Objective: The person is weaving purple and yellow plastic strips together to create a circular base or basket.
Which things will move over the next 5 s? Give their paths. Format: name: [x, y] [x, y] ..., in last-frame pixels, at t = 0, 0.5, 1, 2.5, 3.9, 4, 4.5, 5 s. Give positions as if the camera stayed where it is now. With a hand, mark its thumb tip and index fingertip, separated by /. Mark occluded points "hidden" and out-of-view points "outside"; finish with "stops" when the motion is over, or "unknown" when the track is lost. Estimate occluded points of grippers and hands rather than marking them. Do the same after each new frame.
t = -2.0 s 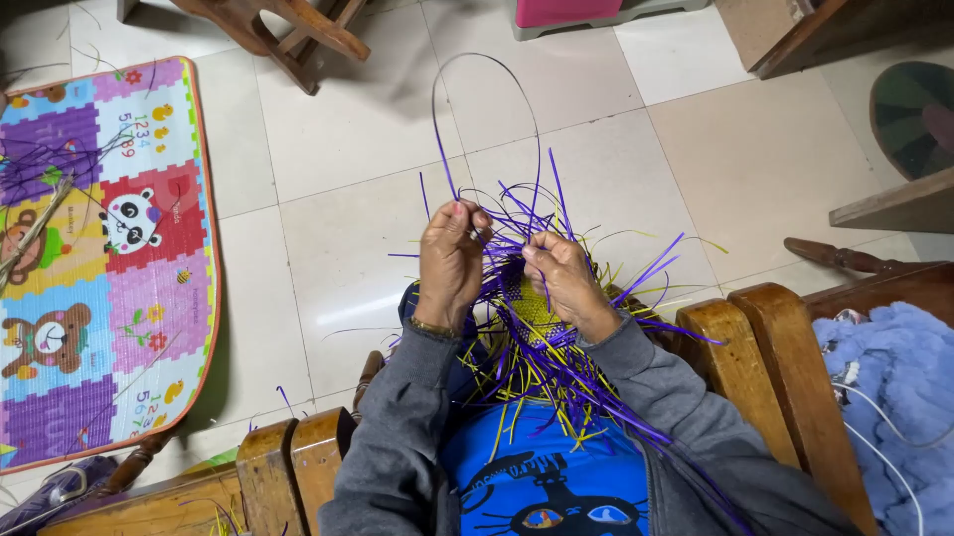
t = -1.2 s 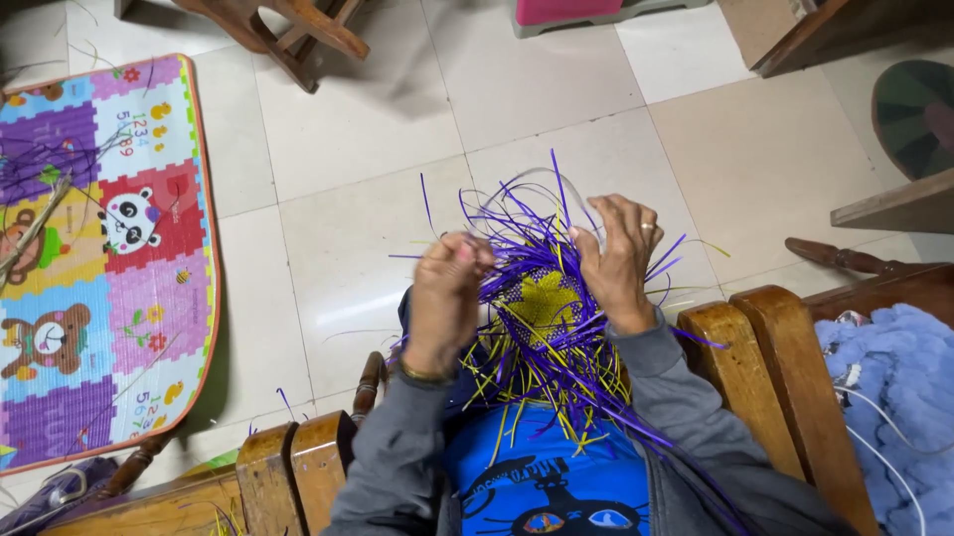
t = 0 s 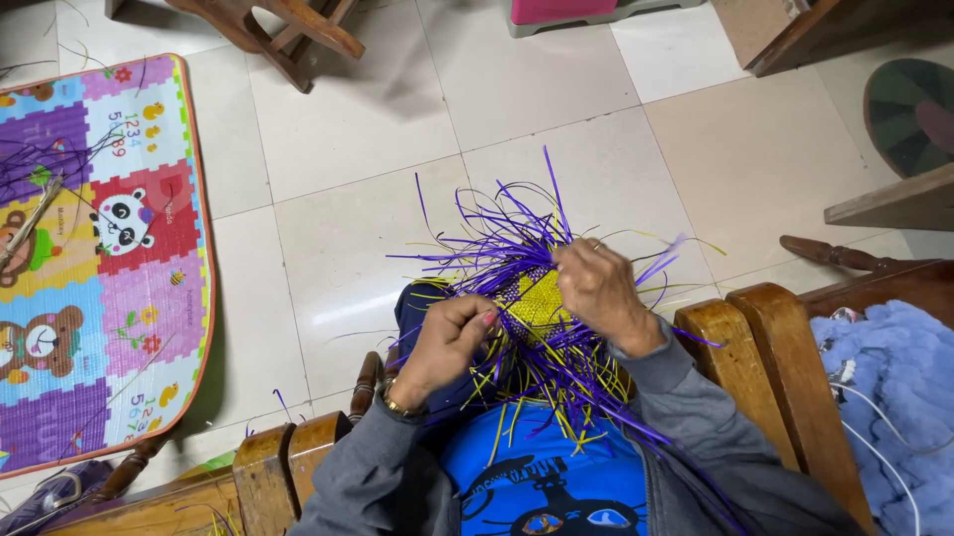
purple and yellow woven basket base: [538, 299] [538, 299] [502, 314] [527, 297] stops
purple plastic strip: [528, 287] [586, 245] [591, 312] [578, 318] [508, 278] [508, 287] [525, 263] [453, 242]
left hand: [491, 315]/[498, 328] [79, 480]/[73, 480] unknown
right hand: [569, 263]/[552, 261] [592, 243]/[581, 240] [496, 331]/[504, 306] [480, 325]/[470, 300] [530, 275]/[520, 280] [520, 282]/[503, 282] [593, 215]/[576, 213] [656, 201]/[646, 190]

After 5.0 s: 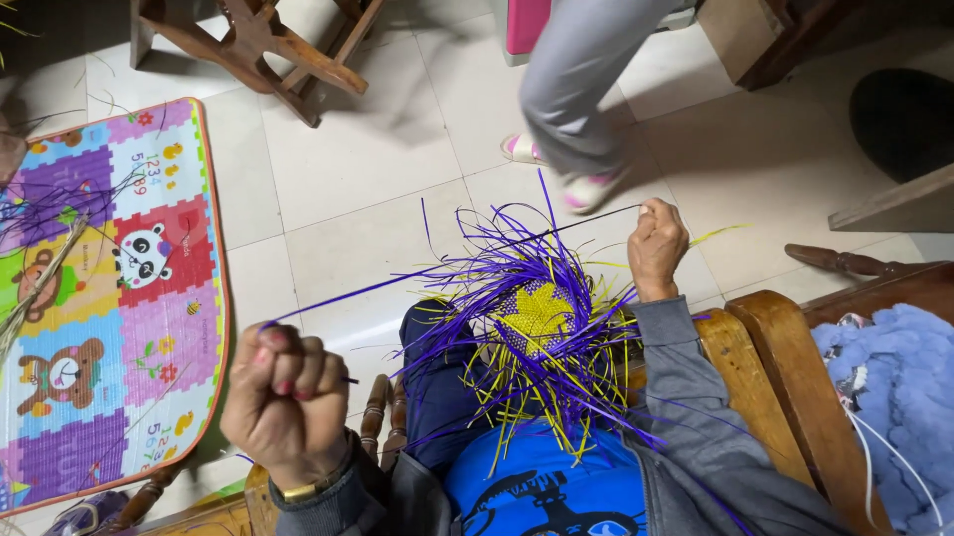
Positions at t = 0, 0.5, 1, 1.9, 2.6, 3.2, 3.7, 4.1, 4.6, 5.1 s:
purple and yellow woven basket base: [537, 314] [537, 314] [537, 314] [537, 315] [565, 332] [569, 331] [559, 329] [558, 339] [562, 332] [568, 326]
purple plastic strip: [455, 262] [495, 256] [467, 115] [561, 272] [526, 344] hidden hidden hidden hidden hidden
left hand: [270, 356]/[279, 350] [459, 253]/[456, 248] [421, 257]/[435, 265] [470, 303]/[474, 307] [512, 338]/[516, 340] [522, 333]/[520, 334] [523, 328]/[518, 330] [520, 330]/[521, 335] [521, 328]/[522, 337] [527, 324]/[528, 327]
right hand: [654, 215]/[644, 205] [536, 247]/[531, 248] [539, 260]/[534, 266] [565, 269]/[554, 267] [541, 362]/[530, 368] [549, 332]/[533, 332] [524, 303]/[534, 268] [573, 260]/[574, 272] [560, 303]/[563, 287] [541, 336]/[547, 334]

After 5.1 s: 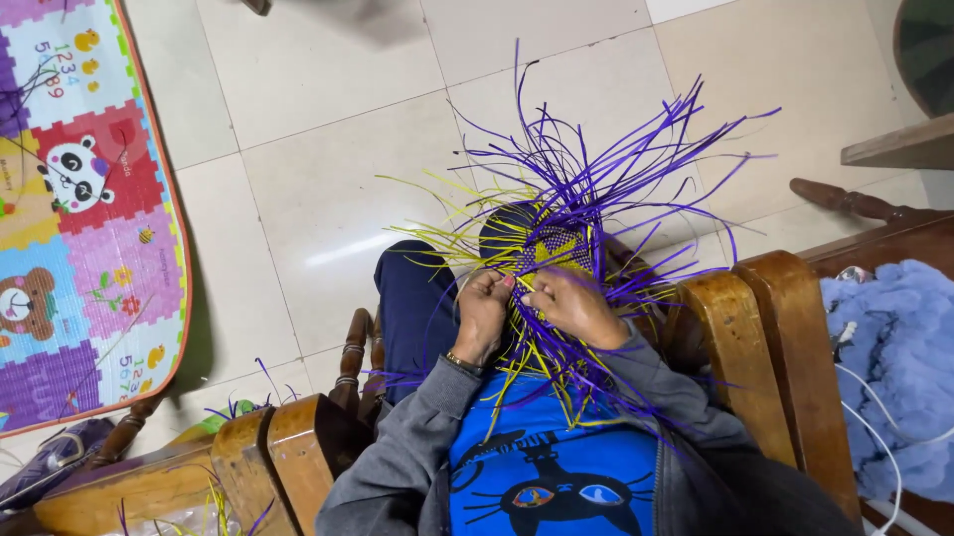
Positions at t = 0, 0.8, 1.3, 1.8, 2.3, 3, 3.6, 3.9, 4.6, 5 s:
left hand: [515, 274]/[516, 277] [501, 272]/[502, 286] [512, 278]/[509, 283] [505, 269]/[504, 288] [506, 267]/[507, 278] [511, 260]/[514, 275] [512, 261]/[511, 268] [514, 260]/[520, 253] [512, 271]/[514, 274] [528, 269]/[525, 266]
right hand: [531, 296]/[537, 293] [531, 293]/[527, 298] [516, 276]/[509, 287] [522, 274]/[526, 277] [514, 286]/[518, 286] [583, 239]/[577, 246] [531, 269]/[527, 264] stops

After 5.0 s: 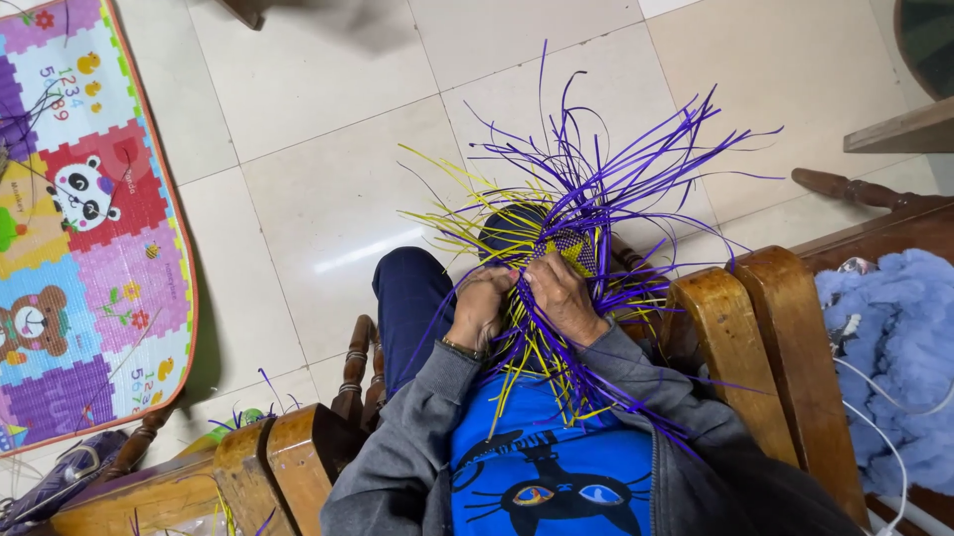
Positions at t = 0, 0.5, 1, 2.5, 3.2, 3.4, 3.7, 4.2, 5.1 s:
left hand: [525, 273]/[522, 270] [522, 278]/[520, 277] [513, 279]/[519, 278] [522, 278]/[520, 284] [516, 276]/[518, 283] [516, 268]/[515, 269] [471, 254]/[471, 258] [511, 281]/[517, 281] [508, 277]/[513, 278]
right hand: [529, 271]/[528, 273] [526, 274]/[527, 277] [520, 275]/[508, 267] [536, 283]/[534, 285] [530, 303]/[529, 294] [534, 311]/[530, 293] [532, 313]/[529, 293] [531, 288]/[525, 276] [519, 279]/[501, 277]

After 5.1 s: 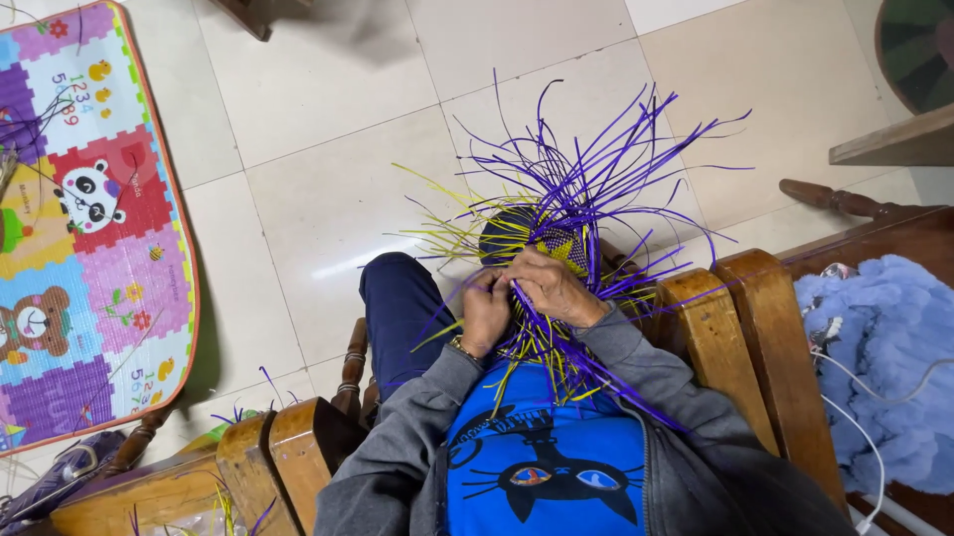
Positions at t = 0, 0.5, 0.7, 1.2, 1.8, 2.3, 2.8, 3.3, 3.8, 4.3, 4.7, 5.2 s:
purple and yellow woven basket base: [555, 259] [556, 259] [555, 262] [559, 266] [556, 267] [536, 272] [538, 270] [546, 266] [549, 267] [552, 265] [550, 294] [539, 274]
purple plastic strip: hidden hidden hidden hidden hidden outside outside outside outside outside [419, 348] [495, 291]
left hand: [505, 276]/[509, 277] [508, 279]/[513, 285] [506, 281]/[512, 281] [508, 280]/[511, 285] [440, 260]/[443, 259] [152, 506]/[136, 511] outside outside outside outside [426, 355]/[428, 362] [458, 325]/[467, 339]
right hand: [515, 275]/[498, 273] [512, 267]/[498, 270] [517, 290]/[512, 283] [513, 315]/[523, 300] [518, 321]/[520, 306] [504, 322]/[501, 312] [502, 325]/[506, 306] [512, 320]/[516, 301] [515, 321]/[519, 300] [518, 321]/[521, 302] [487, 353]/[473, 298] [531, 232]/[525, 251]

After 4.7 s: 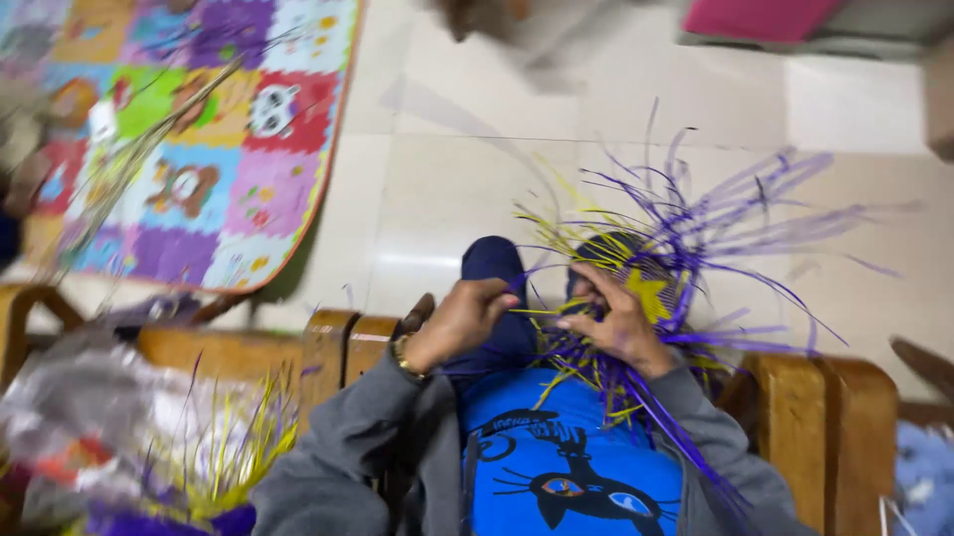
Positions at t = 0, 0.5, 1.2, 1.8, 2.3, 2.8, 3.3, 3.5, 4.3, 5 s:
purple and yellow woven basket base: [641, 292] [629, 280] [624, 281] [638, 262] stops
purple plastic strip: [523, 277] [595, 267] [600, 155] [617, 276] [627, 238] [699, 229] [707, 261] [640, 276] [638, 283] [631, 293]
left hand: [512, 298]/[507, 307] [542, 292]/[544, 307] [554, 258]/[562, 254] [555, 331]/[553, 339] [599, 258]/[619, 250] [514, 277]/[515, 288] [467, 268]/[474, 266] [583, 283]/[597, 260] [613, 285]/[618, 291] [606, 300]/[607, 309]
right hand: [561, 321]/[570, 268] [637, 241]/[624, 255] [534, 311]/[539, 309] [677, 209]/[669, 207] [616, 261]/[605, 259] [711, 241]/[693, 238] [699, 262]/[692, 273] [643, 285]/[627, 292] [658, 293]/[650, 300] [631, 290]/[623, 286]

